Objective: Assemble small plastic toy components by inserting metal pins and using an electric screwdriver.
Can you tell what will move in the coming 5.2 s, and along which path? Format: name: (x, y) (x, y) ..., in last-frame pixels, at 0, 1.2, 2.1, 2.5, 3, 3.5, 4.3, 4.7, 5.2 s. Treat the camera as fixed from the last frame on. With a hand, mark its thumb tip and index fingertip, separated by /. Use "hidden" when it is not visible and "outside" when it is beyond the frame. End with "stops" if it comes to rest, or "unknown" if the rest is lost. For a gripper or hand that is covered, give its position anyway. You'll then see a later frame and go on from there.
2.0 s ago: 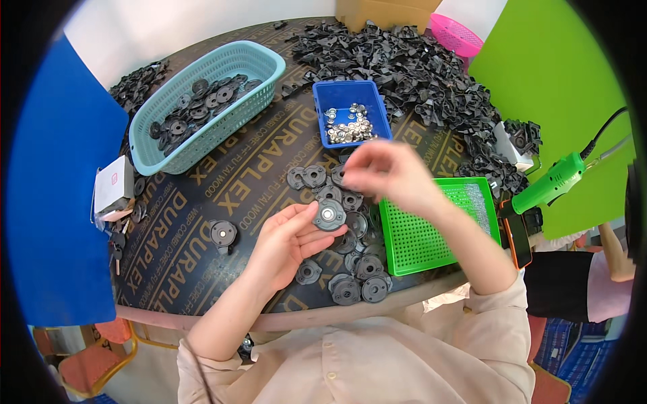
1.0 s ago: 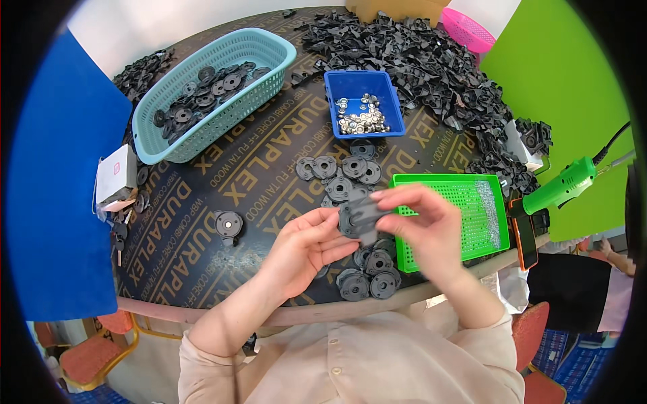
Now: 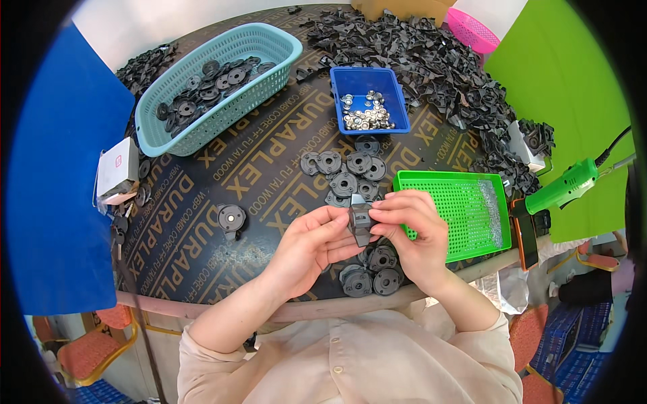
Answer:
gray plastic disc: (357, 220) (272, 210) (264, 213) stops
gray plastic disc: hidden (347, 220) (343, 197) (346, 208) (345, 207) (345, 213) (353, 216) (364, 214) (338, 247)
black plastic clip: (360, 219) (278, 221) hidden hidden hidden hidden hidden hidden hidden
black plastic clip: hidden hidden hidden hidden hidden hidden (421, 182) (363, 231) (340, 247)
silver metal pin: hidden hidden hidden (362, 112) (351, 186) (347, 210) (353, 216) (313, 232) (270, 249)
left hand: (340, 212)/(355, 212) (264, 234)/(277, 215) (330, 189)/(339, 190) (329, 197)/(338, 199) (327, 198)/(337, 203) (325, 203)/(338, 208) (333, 209)/(344, 213) (344, 223)/(358, 226) (330, 257)/(335, 243)
right hand: (376, 229)/(376, 213) (416, 113)/(420, 98) (365, 118)/(360, 112) (379, 113)/(363, 108) (358, 180)/(362, 176) (352, 201)/(358, 193) (429, 195)/(430, 168) (382, 238)/(378, 219) (388, 200)/(390, 172)

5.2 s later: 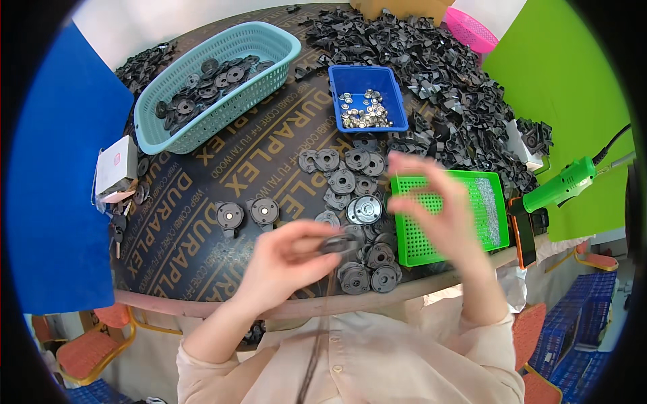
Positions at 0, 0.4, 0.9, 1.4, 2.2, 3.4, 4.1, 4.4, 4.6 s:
gray plastic disc: (339, 243) (242, 255) stops
gray plastic disc: (319, 259) (319, 259) (320, 257) (360, 234) (349, 236) (333, 244) (258, 173) (252, 171) (252, 171)
gray plastic disc: (328, 221) (328, 221) (328, 221) (328, 221) (328, 221) (328, 221) (328, 221) (330, 221) (336, 233)
black plastic clip: (341, 244) (249, 268) hidden hidden hidden hidden hidden hidden hidden
black plastic clip: hidden hidden hidden hidden (445, 149) (331, 247) hidden hidden hidden
silver metal pin: (270, 245) (242, 256) (242, 254) (242, 254) (242, 254) hidden hidden hidden hidden
silver metal pin: hidden hidden (373, 103) (364, 232) (350, 236) hidden (256, 173) stops
silver metal pin: hidden hidden hidden hidden hidden hidden hidden (367, 104) (354, 220)
left hand: (331, 253)/(335, 240) (239, 276)/(247, 258) (321, 266)/(308, 242) (338, 220)/(354, 222) (325, 231)/(335, 233) (325, 244)/(328, 222) (265, 189)/(275, 175) (328, 236)/(322, 209) (336, 236)/(341, 216)
right hand: (389, 198)/(391, 170) (361, 118)/(361, 113) (378, 107)/(378, 104) (367, 232)/(368, 224) (449, 155)/(446, 142) (388, 206)/(385, 180) (358, 109)/(362, 104) (372, 104)/(379, 102) (372, 222)/(372, 216)

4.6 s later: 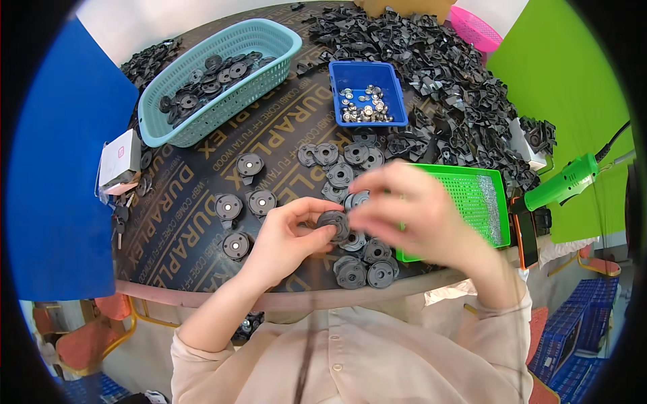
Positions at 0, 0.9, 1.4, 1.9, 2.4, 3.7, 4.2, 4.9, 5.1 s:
gray plastic disc: (333, 226) (347, 236) (338, 238) (346, 239) (366, 246) (273, 237) stops
gray plastic disc: (351, 274) (351, 274) (351, 274) (351, 274) hidden (354, 272) (349, 244) (351, 237) (352, 237)
black plastic clip: hidden (405, 146) (438, 196) (422, 222) (371, 252) hidden hidden hidden hidden
silver metal pin: (349, 212) (346, 236) (339, 238) (347, 238) hidden (272, 238) (272, 238) (272, 238) hidden
left hand: (332, 229)/(338, 209) (329, 235)/(344, 225) (322, 237)/(337, 226) (324, 235)/(341, 227) (345, 240)/(364, 236) (348, 289)/(349, 259) (338, 240)/(343, 222) (330, 230)/(342, 223) (331, 231)/(342, 221)
right hand: (368, 214)/(366, 208) (414, 151)/(405, 139) (453, 181)/(448, 175) (433, 232)/(436, 214) (400, 261)/(390, 241) (363, 109)/(357, 101) (370, 225)/(366, 218) (364, 243)/(357, 232) (365, 243)/(358, 233)

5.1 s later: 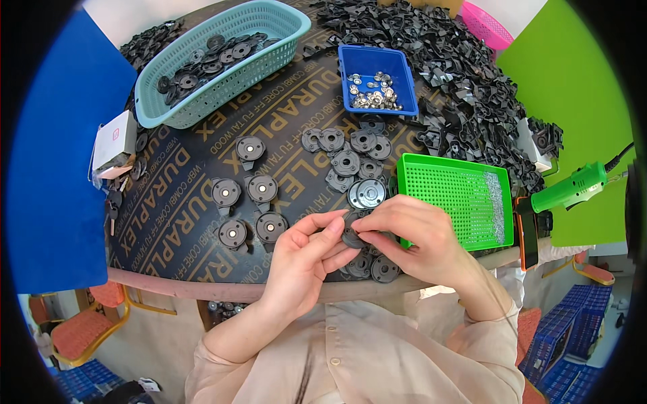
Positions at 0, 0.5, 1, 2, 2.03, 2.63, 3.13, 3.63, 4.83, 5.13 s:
gray plastic disc: (355, 229) (357, 224) (354, 222) (359, 235) (360, 236) (377, 239) (365, 256) (202, 226) stops
gray plastic disc: hidden hidden hidden hidden hidden hidden hidden (360, 261) (346, 226) (353, 234)
black plastic clip: hidden hidden hidden (460, 148) (459, 155) (387, 241) (369, 260) (204, 241) hidden hidden
silver metal pin: (355, 227) (358, 221) (353, 222) (360, 235) (361, 236) hidden hidden (201, 227) (200, 230) hidden
silver metal pin: hidden hidden hidden hidden hidden hidden hidden hidden (362, 212) (356, 232)
left hand: (333, 222)/(344, 212) (334, 220)/(343, 210) (330, 219)/(340, 209) (337, 232)/(347, 220) (338, 233)/(348, 221) (355, 238)/(366, 235) (347, 250)/(353, 242) (194, 248)/(201, 235) (337, 232)/(336, 218) (332, 229)/(341, 231)
right hand: (369, 236)/(363, 225) (374, 229)/(367, 219) (390, 188)/(386, 178) (455, 165)/(452, 137) (454, 171)/(454, 141) (389, 256)/(409, 228) (373, 277)/(387, 241) (363, 101)/(360, 89) (371, 203)/(374, 197) (362, 231)/(369, 224)

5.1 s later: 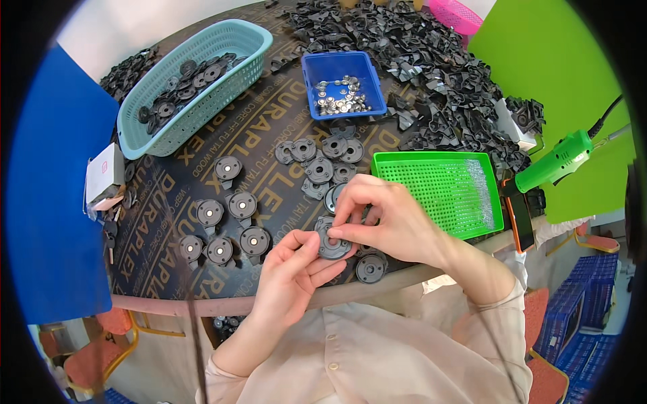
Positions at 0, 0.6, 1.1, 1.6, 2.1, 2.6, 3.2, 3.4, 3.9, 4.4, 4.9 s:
gray plastic disc: (333, 239) (331, 240) (338, 241) (347, 244) (284, 268) (176, 214) (177, 222) stops
gray plastic disc: hidden hidden hidden hidden (324, 260) (324, 260) (337, 266) (328, 269) (332, 220) (345, 231) (339, 237)
black plastic clip: hidden (433, 122) (439, 140) (350, 245) (283, 269) hidden hidden hidden hidden hidden hidden
silver metal pin: (333, 237) (331, 240) (337, 241) (268, 232) (214, 223) (175, 216) (176, 222) hidden hidden hidden hidden
silver metal pin: hidden hidden hidden hidden hidden hidden hidden hidden (345, 98) (345, 228) (339, 237)
left hand: (310, 236)/(319, 238) (307, 239)/(319, 235) (313, 240)/(331, 229) (325, 243)/(346, 235) (266, 275)/(264, 257) (163, 233)/(169, 219) (329, 279)/(338, 255) (332, 277)/(329, 252) (322, 226)/(324, 216) (323, 230)/(340, 224) (314, 237)/(333, 228)
right hand: (339, 236)/(346, 228) (435, 128)/(433, 115) (448, 147)/(446, 134) (365, 255)/(365, 238) (343, 243)/(329, 212) (326, 112)/(326, 101) (334, 106)/(330, 97) (333, 96)/(332, 92) (347, 104)/(347, 104) (349, 227)/(352, 214) (405, 101)/(399, 94)

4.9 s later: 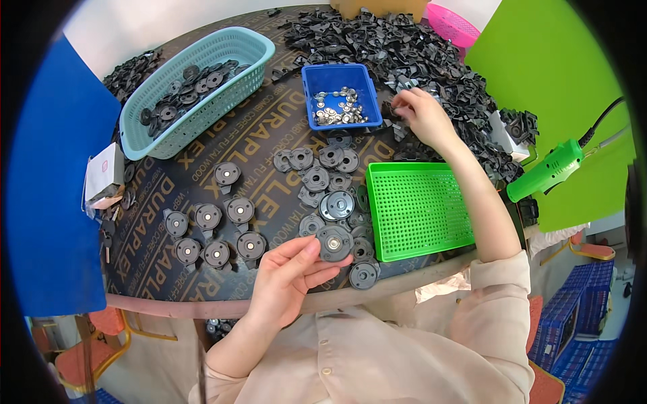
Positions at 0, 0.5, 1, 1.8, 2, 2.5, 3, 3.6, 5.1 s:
gray plastic disc: (334, 243) (330, 247) (342, 252) (342, 257) (330, 267) (175, 187) (182, 184) (192, 179) (192, 179)
gray plastic disc: (311, 226) (311, 226) (311, 226) (311, 226) (311, 226) (311, 226) (311, 226) (316, 228) (342, 243)
black plastic clip: (390, 111) (422, 156) (403, 213) (346, 260) (336, 273) hidden hidden hidden hidden
silver metal pin: (334, 243) (331, 247) (342, 252) hidden hidden hidden hidden (192, 179) (192, 179)
silver metal pin: hidden hidden hidden hidden hidden hidden hidden (352, 140) (340, 245)
left hand: (310, 243)/(328, 235) (305, 245)/(326, 237) (322, 251)/(341, 245) (327, 254)/(345, 252) (319, 263)/(325, 262) (179, 191)/(180, 177) (210, 196)/(210, 183) (323, 236)/(318, 223) (317, 244)/(331, 236)
right hand: (402, 113)/(396, 106) (420, 140)/(410, 140) (416, 221)/(417, 200) (370, 266)/(359, 256) (356, 278)/(350, 268) (344, 119)/(337, 102) (337, 108)/(335, 102) (354, 142)/(353, 137) (408, 212)/(401, 196)

